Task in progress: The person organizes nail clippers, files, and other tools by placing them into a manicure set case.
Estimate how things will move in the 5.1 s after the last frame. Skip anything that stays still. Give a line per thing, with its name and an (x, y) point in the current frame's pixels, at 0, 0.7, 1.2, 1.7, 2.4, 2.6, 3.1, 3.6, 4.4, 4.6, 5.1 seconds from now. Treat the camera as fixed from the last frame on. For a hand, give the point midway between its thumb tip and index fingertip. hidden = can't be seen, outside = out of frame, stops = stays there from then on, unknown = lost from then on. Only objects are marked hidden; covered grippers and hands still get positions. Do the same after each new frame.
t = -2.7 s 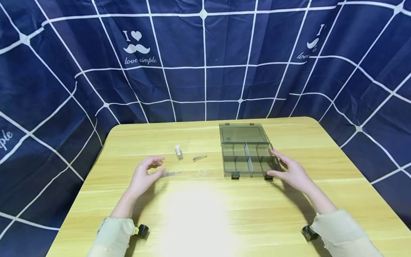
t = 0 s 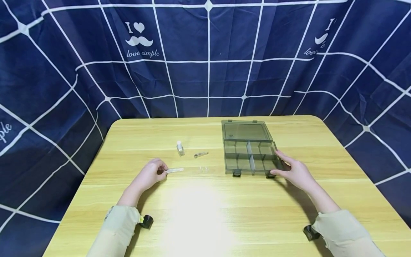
thin nail file: (175, 170) (176, 168) (179, 164) (189, 162) (219, 164) (226, 164) (236, 162) (242, 161) (243, 161) (243, 162) (242, 165)
left hand: (172, 174) (172, 172) (175, 168) (186, 165) (217, 167) (223, 166) (235, 164) (240, 164) stops

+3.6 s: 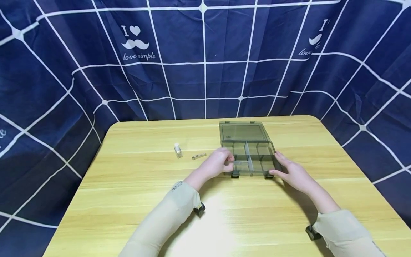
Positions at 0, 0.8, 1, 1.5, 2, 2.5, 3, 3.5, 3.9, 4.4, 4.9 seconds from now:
thin nail file: (240, 162) (241, 162) (241, 163) (240, 166) (239, 169) stops
left hand: (238, 164) (240, 164) (240, 165) (241, 166) (240, 168) (241, 168) (231, 154) (198, 144) (183, 142) (182, 149) (183, 152)

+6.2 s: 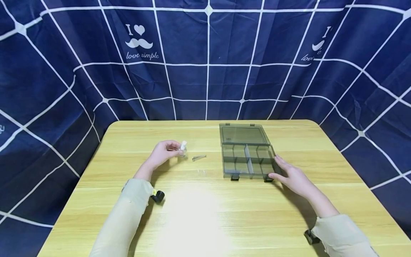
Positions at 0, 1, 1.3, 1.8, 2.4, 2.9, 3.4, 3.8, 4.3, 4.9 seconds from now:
small nail polish bottle with white cap: (183, 149) (226, 146) (238, 149) (239, 153) (239, 156) (237, 154) stops
left hand: (187, 150) (232, 144) (243, 147) (246, 151) (246, 155) (246, 149) (219, 140) (203, 144) (200, 151) (201, 157)

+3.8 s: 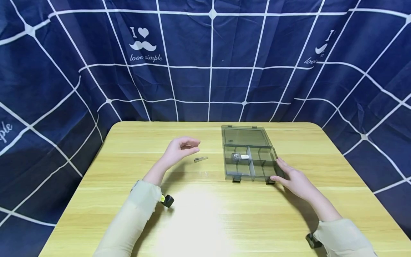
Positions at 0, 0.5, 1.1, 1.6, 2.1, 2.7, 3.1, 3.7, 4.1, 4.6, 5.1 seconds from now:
metal nail clippers: (201, 158) (201, 158) (201, 159) (200, 158) (201, 159) (200, 158) (201, 158) (212, 152) (226, 150) (248, 159) (262, 168)
left hand: (205, 146) (202, 153) (204, 159) (204, 160) (204, 160) (204, 157) (206, 154) (215, 148) (228, 146) (252, 152) (269, 163)

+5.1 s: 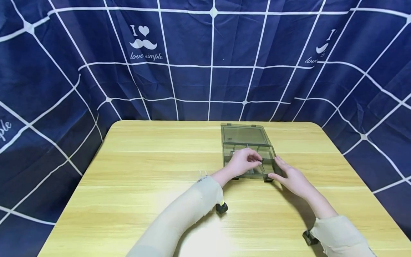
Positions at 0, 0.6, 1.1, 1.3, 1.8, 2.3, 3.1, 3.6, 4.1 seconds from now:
left hand: (269, 163) (272, 169) (272, 169) (272, 171) (272, 169) (240, 157) (209, 168) (208, 173) (208, 175)

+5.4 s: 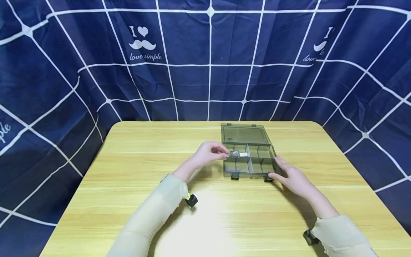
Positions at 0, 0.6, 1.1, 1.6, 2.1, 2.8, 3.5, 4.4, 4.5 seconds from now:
clear artificial nail tip: (229, 156) (251, 149) (261, 150) (261, 152) hidden hidden hidden hidden hidden
left hand: (234, 155) (258, 148) (268, 149) (269, 151) (266, 149) (217, 157) (213, 166) (214, 172) (214, 172)

